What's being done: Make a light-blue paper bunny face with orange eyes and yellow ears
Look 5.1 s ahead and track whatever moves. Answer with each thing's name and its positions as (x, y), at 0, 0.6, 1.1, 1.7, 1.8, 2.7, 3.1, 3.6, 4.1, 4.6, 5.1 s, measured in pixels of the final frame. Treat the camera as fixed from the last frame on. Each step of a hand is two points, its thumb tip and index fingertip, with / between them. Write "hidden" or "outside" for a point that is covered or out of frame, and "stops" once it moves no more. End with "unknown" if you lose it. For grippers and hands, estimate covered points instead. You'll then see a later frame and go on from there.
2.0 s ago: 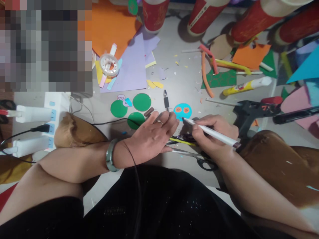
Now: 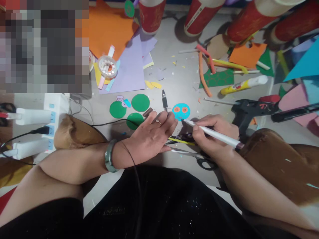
white marker: (214, 133) (211, 132) (212, 132) (212, 132) (211, 131) (230, 132) (241, 132) (229, 127) (232, 122) (231, 122) (200, 128)
black pen: (164, 100) (164, 100) (164, 100) (164, 100) (164, 100) (164, 100) (164, 100) (164, 100) (168, 106) (183, 90) (159, 49)
left hand: (168, 144)/(175, 119) (169, 144)/(176, 119) (168, 143)/(176, 119) (168, 143)/(176, 120) (168, 143)/(176, 120) (172, 141)/(175, 121) (171, 136)/(167, 123) (169, 122)/(160, 114) (155, 110)/(161, 98) (162, 98)/(169, 79) (145, 81)/(161, 69)

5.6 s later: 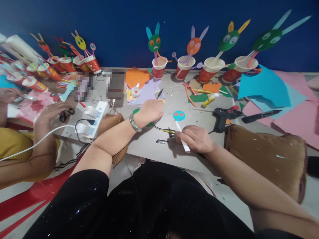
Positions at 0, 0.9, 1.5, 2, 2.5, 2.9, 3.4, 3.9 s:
white marker: (182, 137) (197, 131) (189, 136) (191, 128) (186, 130) (186, 131) (186, 129) (162, 122)
brown marker cap: hidden (177, 110) (177, 121) (178, 129) hidden hidden hidden hidden
left hand: (159, 111)/(160, 109) (175, 107)/(176, 109) (182, 122)/(173, 128) (184, 132)/(177, 137) (188, 122)/(174, 128) (188, 125)/(176, 130) (188, 124)/(178, 132) (157, 111)/(156, 114)
right hand: (176, 136)/(176, 137) (188, 128)/(188, 127) (182, 133)/(179, 131) (198, 119)/(194, 123) (182, 130)/(184, 132) (183, 132)/(184, 133) (181, 130)/(181, 131) (175, 107)/(175, 111)

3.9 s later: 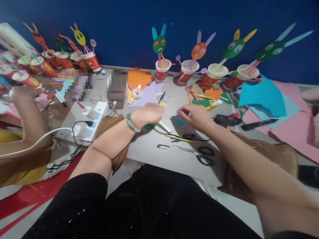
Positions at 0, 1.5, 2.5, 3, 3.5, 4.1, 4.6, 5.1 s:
yellow glue pen: (213, 105) (213, 105) (211, 92) (204, 96) (196, 103) (199, 102) (186, 106) (194, 107)
yellow paper ear: (164, 104) (178, 109) stops
yellow paper ear: (162, 104) (162, 104) (162, 104) (162, 104) (162, 104) (162, 104) (175, 111) (175, 110)
left hand: (160, 115)/(157, 117) (167, 112)/(171, 114) (170, 110)/(175, 114) (169, 109)/(175, 110) (169, 111)/(172, 115) (167, 109)/(174, 112) (163, 112)/(168, 117) (162, 113)/(167, 118)
right hand: (177, 112)/(177, 115) (217, 103)/(232, 99) (200, 100)/(208, 99) (202, 95)/(205, 95) (194, 104)/(195, 102) (195, 103)/(195, 103) (184, 107)/(184, 107) (192, 102)/(193, 108)

